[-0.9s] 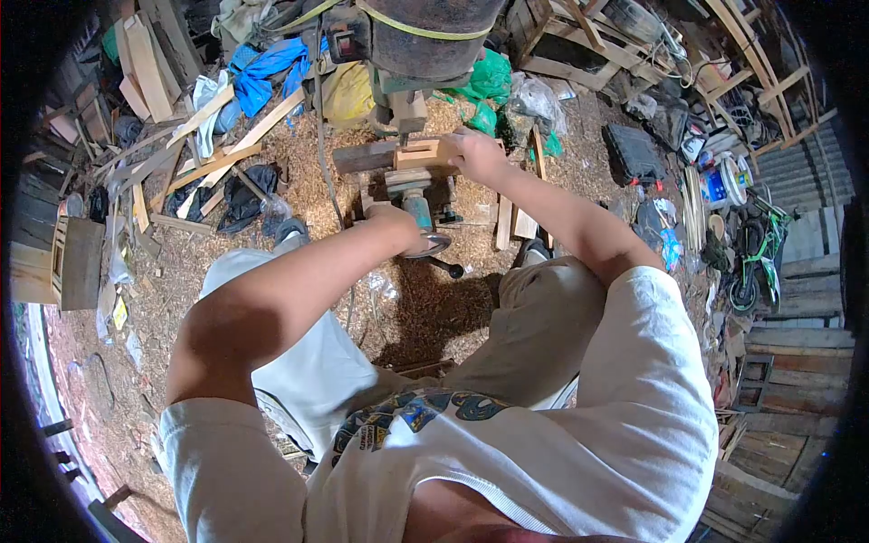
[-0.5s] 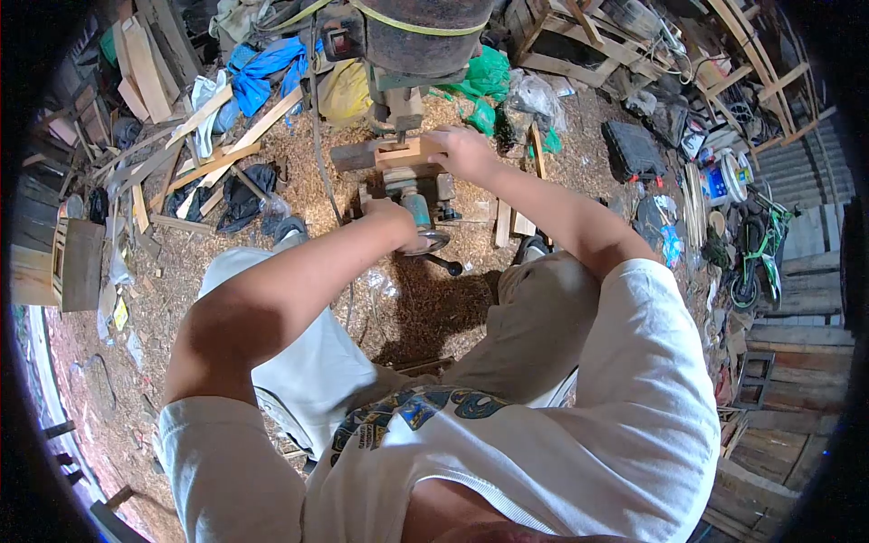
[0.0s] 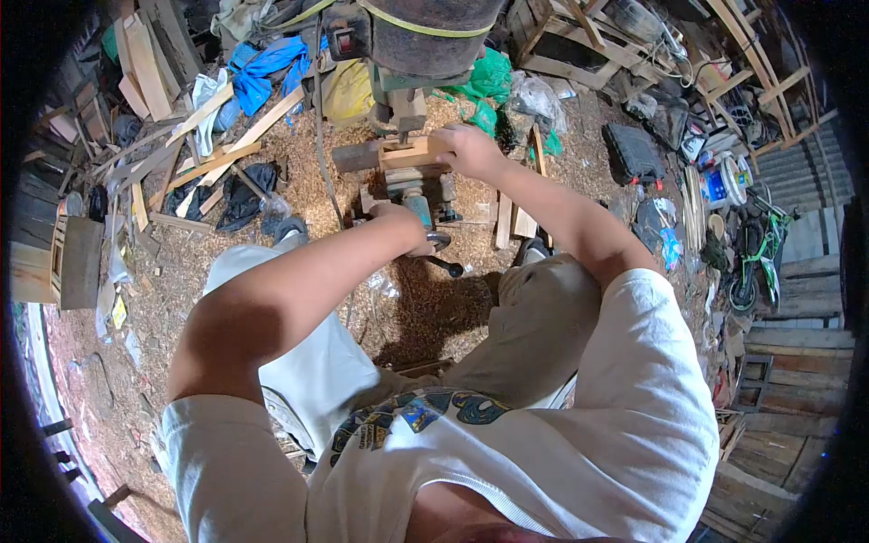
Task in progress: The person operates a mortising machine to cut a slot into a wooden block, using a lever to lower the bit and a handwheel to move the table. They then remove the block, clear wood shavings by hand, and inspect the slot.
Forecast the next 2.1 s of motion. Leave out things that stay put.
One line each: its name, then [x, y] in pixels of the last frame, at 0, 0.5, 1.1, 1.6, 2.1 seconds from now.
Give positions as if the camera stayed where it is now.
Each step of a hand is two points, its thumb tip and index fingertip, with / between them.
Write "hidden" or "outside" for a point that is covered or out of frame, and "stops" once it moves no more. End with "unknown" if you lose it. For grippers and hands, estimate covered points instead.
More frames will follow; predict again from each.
slotted wooden block: [413, 152] [419, 153] [439, 151] [479, 158] [464, 154]
left hand: [433, 254]/[396, 235] [418, 262]/[403, 212] [413, 257]/[408, 197] [417, 255]/[407, 206] [411, 261]/[400, 216]
right hand: [441, 159]/[435, 137] [448, 161]/[446, 140] [471, 159]/[463, 135] [506, 163]/[504, 144] [489, 163]/[483, 141]

